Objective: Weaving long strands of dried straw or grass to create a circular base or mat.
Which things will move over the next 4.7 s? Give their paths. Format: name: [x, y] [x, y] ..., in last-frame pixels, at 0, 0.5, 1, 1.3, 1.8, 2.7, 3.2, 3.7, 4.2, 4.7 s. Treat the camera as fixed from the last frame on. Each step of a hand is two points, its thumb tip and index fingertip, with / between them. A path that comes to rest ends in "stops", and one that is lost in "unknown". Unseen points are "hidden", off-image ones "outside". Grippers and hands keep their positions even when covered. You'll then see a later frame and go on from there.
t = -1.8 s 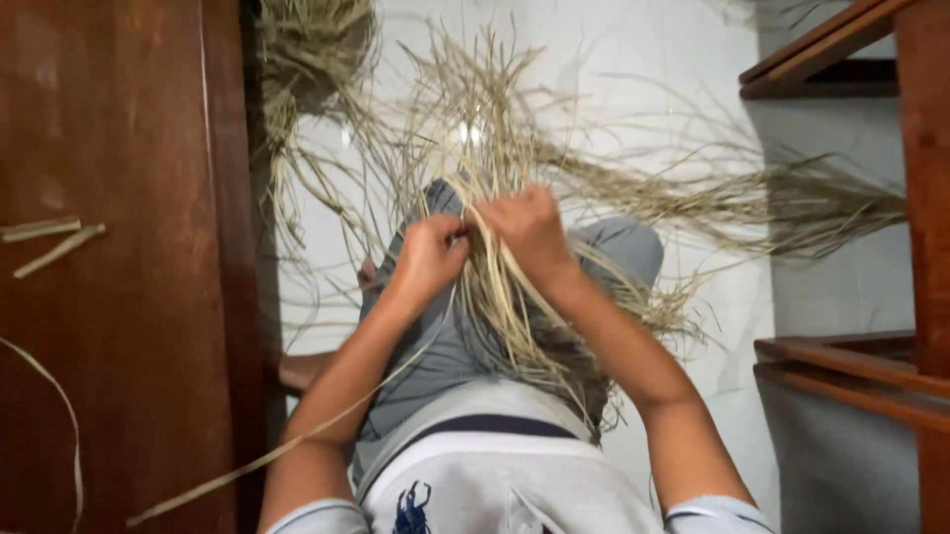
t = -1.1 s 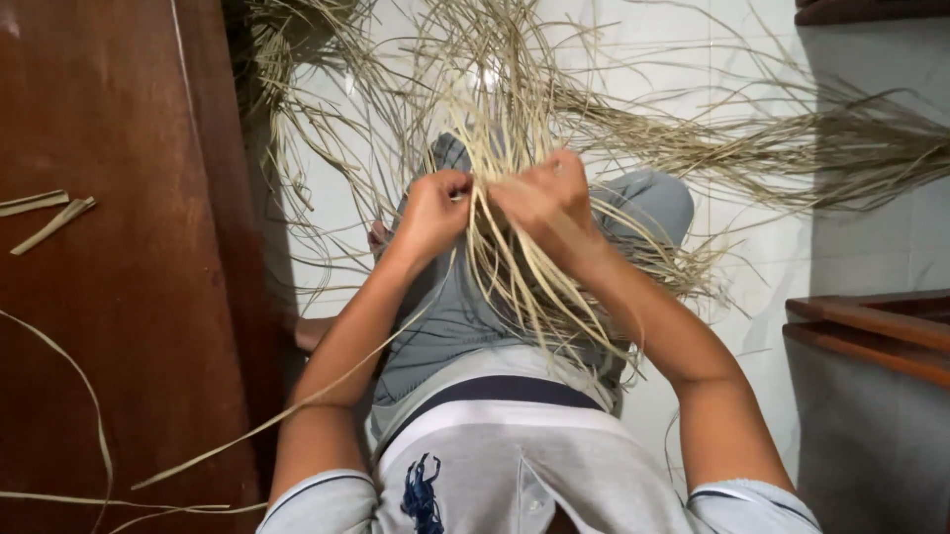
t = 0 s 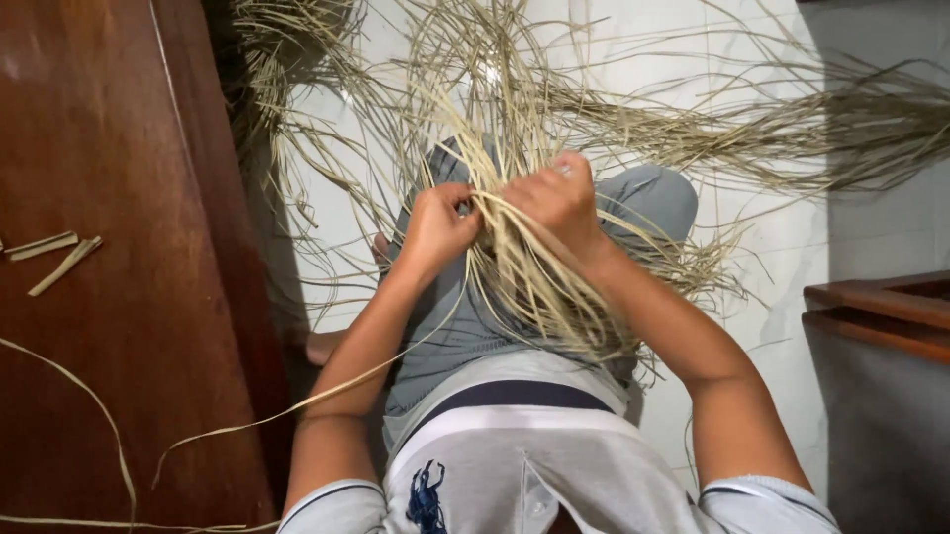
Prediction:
left hand: [485, 209]/[482, 205] [490, 209]/[483, 200] [491, 212]/[481, 225] [502, 206]/[493, 214] [504, 226]/[484, 227] [497, 182]/[490, 200] [503, 207]/[501, 200] [502, 196]/[491, 182] [370, 81]/[376, 98] [450, 216]/[447, 212]
right hand: [491, 195]/[500, 195] [496, 212]/[504, 208] [484, 161]/[492, 154] [497, 218]/[510, 221] [513, 232]/[525, 234] [481, 238]/[481, 204] unknown

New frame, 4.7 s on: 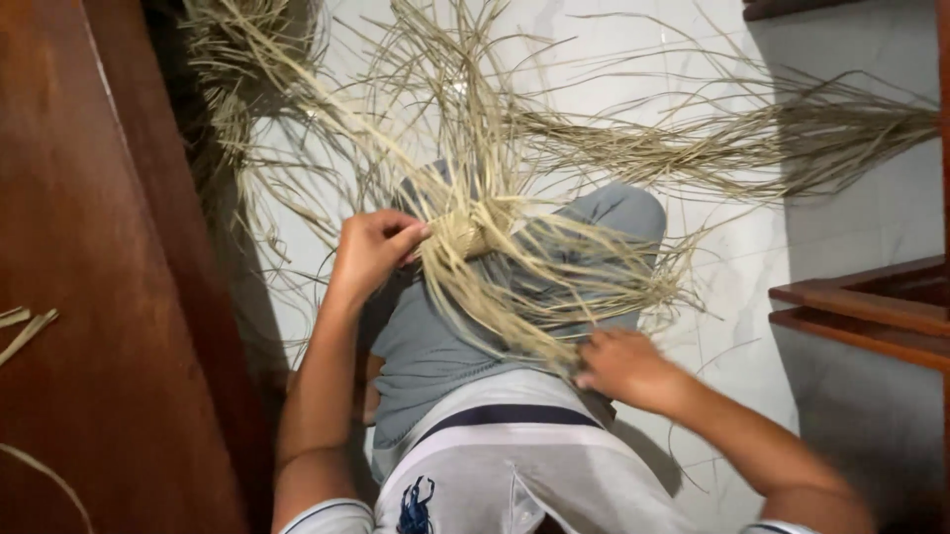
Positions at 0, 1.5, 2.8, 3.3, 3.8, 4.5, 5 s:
single long straw strand: hidden [543, 54] [428, 79] [323, 142] [254, 6] [587, 143] [346, 155]
left hand: [424, 230]/[420, 226] [356, 223]/[352, 207] [419, 91]/[427, 109] outside/[92, 477] unknown
right hand: [567, 366]/[578, 348] [560, 30]/[566, 30] [427, 65]/[424, 56] outside [865, 77]/[881, 58] [565, 218]/[586, 91] [729, 49]/[729, 36]

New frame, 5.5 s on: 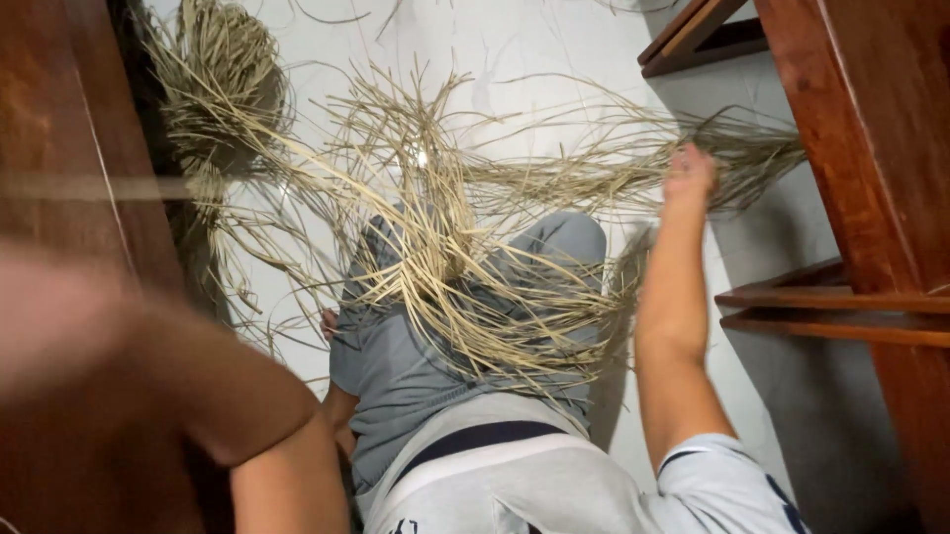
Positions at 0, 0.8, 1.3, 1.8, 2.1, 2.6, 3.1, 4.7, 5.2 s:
single long straw strand: [193, 188] [663, 124] [717, 121] [506, 209] [501, 216] [599, 170] [707, 267] hidden [395, 262]
right hand: [706, 162]/[705, 154] [817, 108]/[829, 81] [905, 116]/[895, 96] [505, 220]/[510, 229] [503, 223]/[508, 230] [754, 233]/[733, 262] [881, 248]/[809, 236] [721, 76]/[719, 80] [425, 260]/[428, 254]

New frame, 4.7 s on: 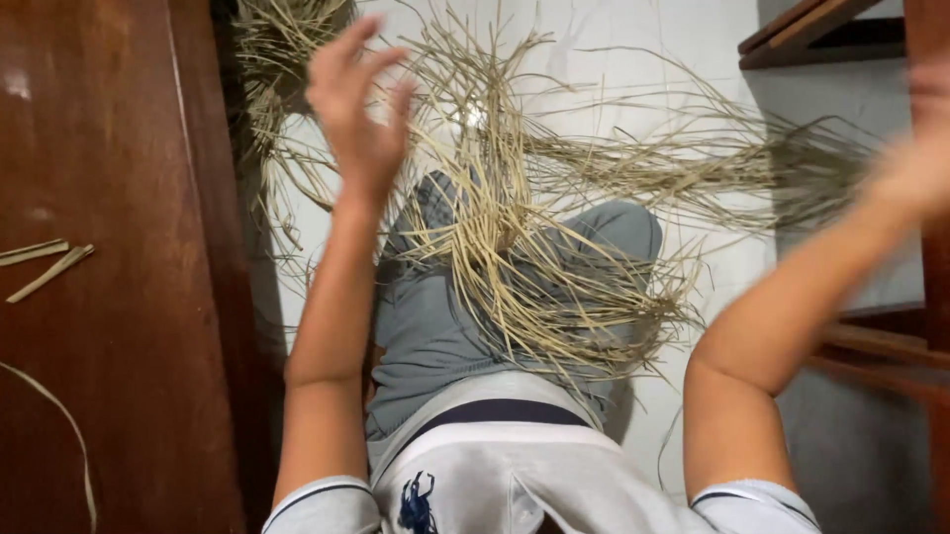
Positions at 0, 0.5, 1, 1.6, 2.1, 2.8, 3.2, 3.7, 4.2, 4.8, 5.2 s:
woven straw base with long loose ends: [490, 230] [490, 230] [474, 228] [474, 225] [479, 236] [479, 243] stops
single long straw strand: hidden [441, 215] [468, 210] [467, 217] [415, 252] [334, 306] [383, 340] [381, 345] [380, 338] [376, 324] [377, 330]
left hand: [408, 78]/[413, 63] [414, 207]/[404, 207] [455, 220]/[456, 215] [452, 228]/[451, 226] [455, 231]/[457, 231] [460, 238]/[463, 234] [465, 233]/[463, 229] [460, 232]/[464, 221] [454, 229]/[460, 231] [454, 234]/[451, 236] [473, 226]/[465, 225]
right hand: [869, 54]/[866, 58] [472, 218]/[476, 211] [489, 209]/[494, 209] [506, 217]/[511, 203] [577, 93]/[569, 111] [464, 233]/[480, 227] [468, 198]/[469, 191] [466, 221]/[485, 217] [469, 232]/[477, 236] [468, 230]/[476, 232] [466, 225]/[483, 215]

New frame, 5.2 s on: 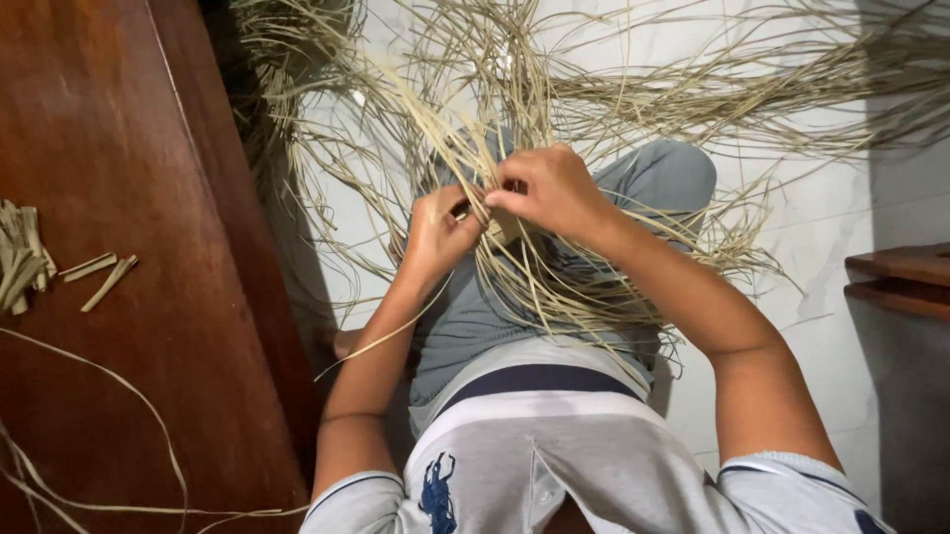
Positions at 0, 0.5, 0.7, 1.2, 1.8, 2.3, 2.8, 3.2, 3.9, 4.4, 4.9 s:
woven straw base with long loose ends: [503, 225] [506, 230] [503, 228] [508, 234] [502, 229] [502, 214] [515, 199] [515, 206] [515, 204] [498, 206] [499, 207]
left hand: [495, 205]/[488, 204] [504, 217]/[491, 211] [500, 206]/[491, 209] [511, 214]/[500, 222] [504, 196]/[496, 212] [471, 183]/[506, 190] [509, 161]/[500, 181] [520, 171]/[501, 198] [369, 71]/[377, 81] [471, 199]/[459, 205] [469, 213]/[456, 216]
right hand: [487, 206]/[505, 192] [496, 187]/[495, 172] [495, 210]/[502, 202] [493, 169]/[505, 167] [488, 275]/[499, 283] [464, 283]/[481, 214] outside/[948, 164] [532, 251]/[575, 174] [516, 255]/[521, 209] [658, 351]/[648, 298] [599, 79]/[595, 77]

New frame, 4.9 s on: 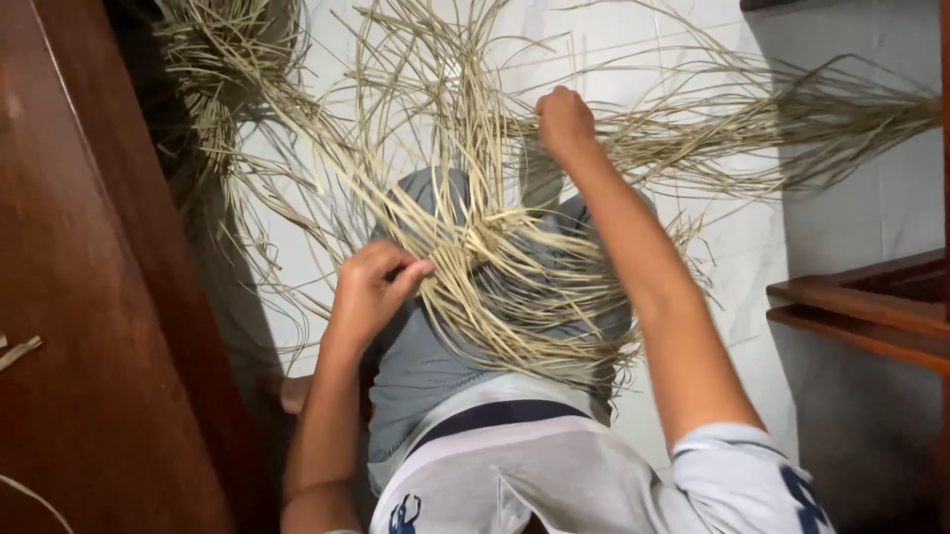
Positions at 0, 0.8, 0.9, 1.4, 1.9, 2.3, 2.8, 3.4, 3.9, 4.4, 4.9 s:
woven straw base with long loose ends: [460, 252] [461, 258] [478, 258] stops
single long straw strand: hidden [547, 99] [542, 71] [521, 185] [447, 194] [479, 173] [437, 204] [418, 200] [620, 136] [563, 180] [422, 252]
left hand: [431, 269]/[418, 271] [426, 272]/[415, 274] [419, 286]/[406, 264] [501, 217]/[513, 214] [370, 155]/[368, 162] [378, 193]/[375, 150] [363, 420]/[412, 424] [202, 197]/[234, 217] [513, 183]/[514, 178] [288, 221]/[296, 210] [321, 220]/[302, 194]
right hand: [554, 117]/[549, 114] [551, 98]/[555, 101] [554, 87]/[556, 85] [529, 166]/[527, 173] [493, 200]/[490, 205] [522, 177]/[510, 177] [488, 81]/[480, 76] [747, 27]/[741, 34] [687, 118]/[692, 110] outside [478, 253]/[483, 249]

